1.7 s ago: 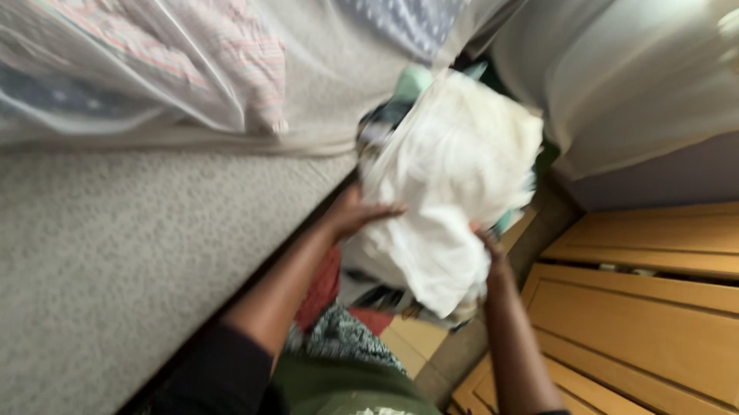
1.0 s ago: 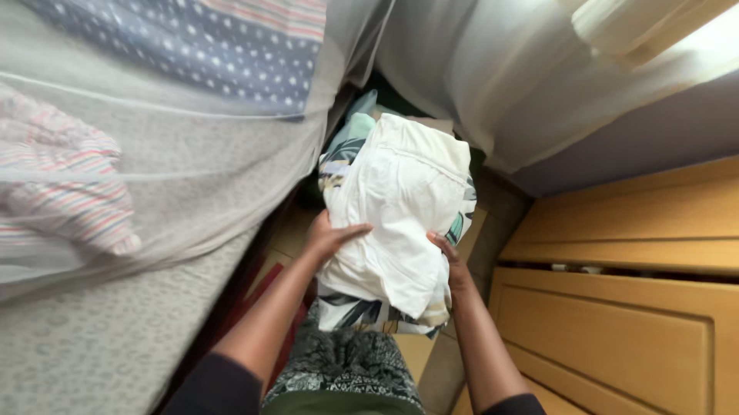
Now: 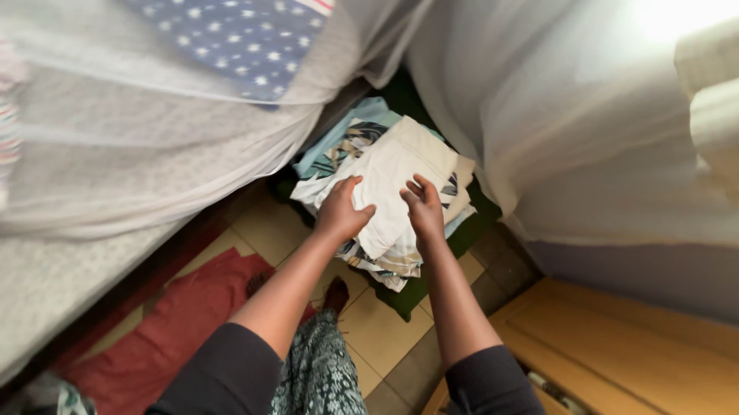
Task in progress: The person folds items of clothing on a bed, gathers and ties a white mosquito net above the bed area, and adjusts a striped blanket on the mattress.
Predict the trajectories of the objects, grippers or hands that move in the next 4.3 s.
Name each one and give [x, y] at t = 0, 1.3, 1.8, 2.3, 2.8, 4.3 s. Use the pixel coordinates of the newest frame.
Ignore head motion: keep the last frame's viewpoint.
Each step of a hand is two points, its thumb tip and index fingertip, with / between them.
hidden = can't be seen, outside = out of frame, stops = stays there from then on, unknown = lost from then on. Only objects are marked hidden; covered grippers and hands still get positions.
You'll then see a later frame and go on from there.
stack of folded clothes: [390, 194] [413, 189] stops
leaf-print cloth: [58, 400] [58, 400] [58, 400] [58, 400] [58, 400] [93, 326]
left hand: [372, 210]/[358, 179] outside outside outside outside outside
right hand: [404, 194]/[417, 177] outside outside outside outside outside

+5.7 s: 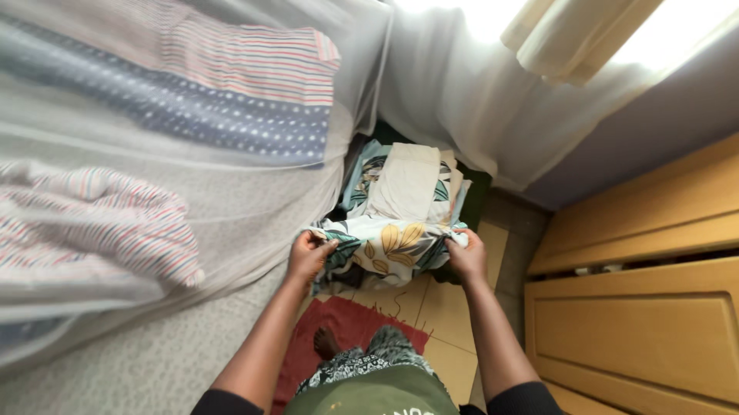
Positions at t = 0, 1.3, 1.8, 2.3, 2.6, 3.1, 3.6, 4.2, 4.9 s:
leaf-print cloth: [387, 248] [451, 204] stops
white mosquito net: [185, 167] [185, 167] [185, 167] [185, 167] [185, 167] outside outside outside outside
left hand: [336, 241]/[326, 238] [348, 152]/[347, 145] [150, 156]/[143, 135] outside [33, 173]/outside [20, 110]/outside [108, 108]/[120, 107] [211, 120]/[191, 101] [141, 54]/[169, 61]
right hand: [446, 239]/[450, 232] [369, 103]/[366, 101] [121, 86]/[103, 34] [41, 100]/[6, 44] [89, 136]/[64, 96] [49, 195]/[39, 162] [163, 35]/[167, 28] [172, 121]/[140, 102] [298, 47]/[279, 27]

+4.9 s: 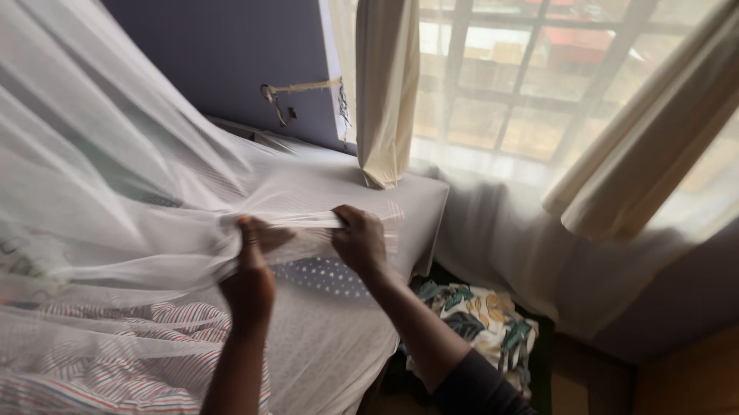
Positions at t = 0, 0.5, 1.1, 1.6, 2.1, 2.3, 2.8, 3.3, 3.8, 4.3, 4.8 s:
white mosquito net: [173, 213] [97, 267] [50, 315] [93, 331] [59, 332] [13, 338] [73, 335] [80, 342] [23, 344] [36, 358] outside
left hand: [246, 230]/[259, 231] [269, 305]/[273, 289] [103, 331]/[109, 314] [136, 380]/[145, 363] [117, 332]/[124, 315] [109, 309]/[114, 291] [133, 343]/[139, 326] [112, 335]/[117, 317] [74, 337]/[75, 319] [127, 350]/[131, 332] outside/[2, 363]
right hand: [343, 225]/[333, 212] [149, 345]/[145, 313] [136, 364]/[129, 346] [201, 286]/[185, 275] [147, 293]/[150, 272] outside/[55, 363] [86, 280]/[80, 263] [138, 312]/[127, 309] [116, 311]/[110, 307] [58, 295]/[53, 296] [83, 346]/[79, 350]

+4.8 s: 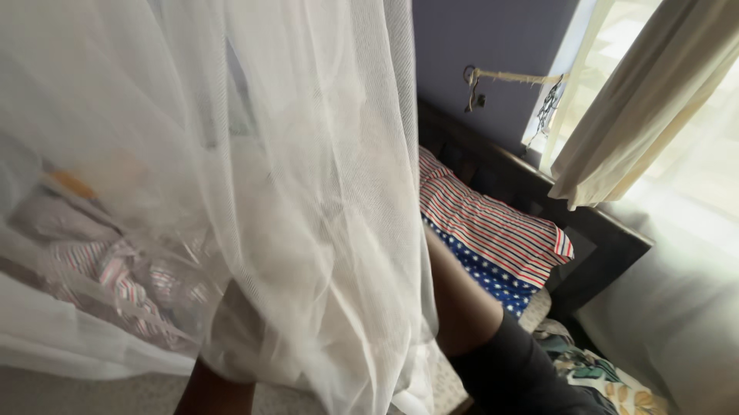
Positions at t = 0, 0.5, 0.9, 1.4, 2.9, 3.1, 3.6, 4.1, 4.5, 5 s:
white mosquito net: [312, 207] [239, 228] [276, 235] [259, 239] [90, 282] [82, 276] [39, 280] [44, 268] [32, 265] outside
left hand: [301, 212]/[300, 196] [259, 262]/[263, 241] [247, 279]/[267, 245] [305, 226]/[315, 195] outside outside outside outside [11, 310]/outside outside
right hand: [348, 209]/[339, 212] [286, 210]/[281, 214] [345, 220]/[351, 216] [251, 346]/[251, 335] [44, 332]/[88, 322] [57, 361]/[61, 339] [4, 330]/[12, 324] outside/[3, 357] [19, 333]/[25, 319] [17, 333]/[11, 328]

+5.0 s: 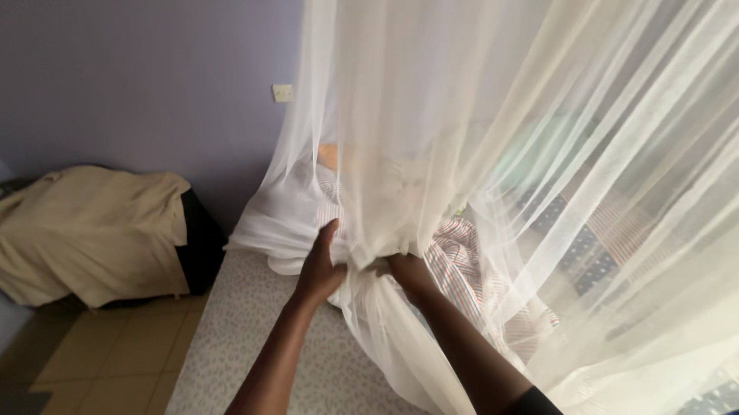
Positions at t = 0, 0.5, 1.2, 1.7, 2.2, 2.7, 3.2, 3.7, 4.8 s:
white mosquito net: [393, 207] [387, 202] [397, 214] [411, 206] [429, 221] [462, 263] [481, 290] [460, 286] [520, 217]
left hand: [343, 257]/[336, 226] [369, 272]/[368, 251] [370, 245]/[365, 230] [378, 263]/[371, 245] [373, 238]/[369, 227] [409, 269]/[409, 259] [460, 317]/[461, 310] [403, 283]/[403, 277] [483, 259]/[480, 246]
right hand: [385, 254]/[379, 248] [380, 261]/[373, 260] [393, 282]/[385, 284] [398, 252]/[393, 254] [435, 263]/[425, 261] [485, 263]/[472, 254] [472, 329]/[458, 316] [535, 297]/[548, 267] [579, 244]/[602, 238]

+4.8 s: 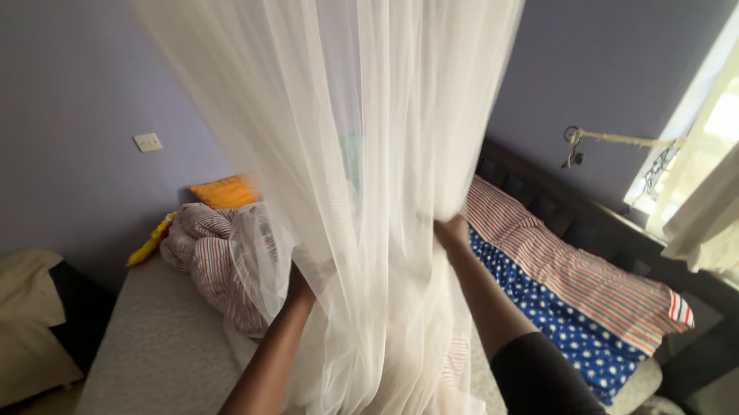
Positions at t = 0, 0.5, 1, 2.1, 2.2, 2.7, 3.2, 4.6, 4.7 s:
white mosquito net: [369, 207] [373, 203] [341, 197] [298, 223] [298, 223] [297, 233] [327, 238] [344, 207] [351, 203]
left hand: [343, 252]/[340, 242] [363, 240]/[353, 231] [343, 265]/[319, 245] [295, 287]/[288, 277] [303, 293]/[295, 283] [298, 301]/[290, 294] [332, 286]/[327, 274] [362, 249]/[351, 244] [364, 258]/[347, 244]
right hand: [420, 217]/[441, 207] [396, 219]/[390, 206] [360, 245]/[353, 237] [312, 261]/[297, 270] [328, 253]/[315, 264] [299, 282]/[301, 278] [371, 206]/[352, 215] [322, 233]/[337, 207] [329, 215]/[342, 199]

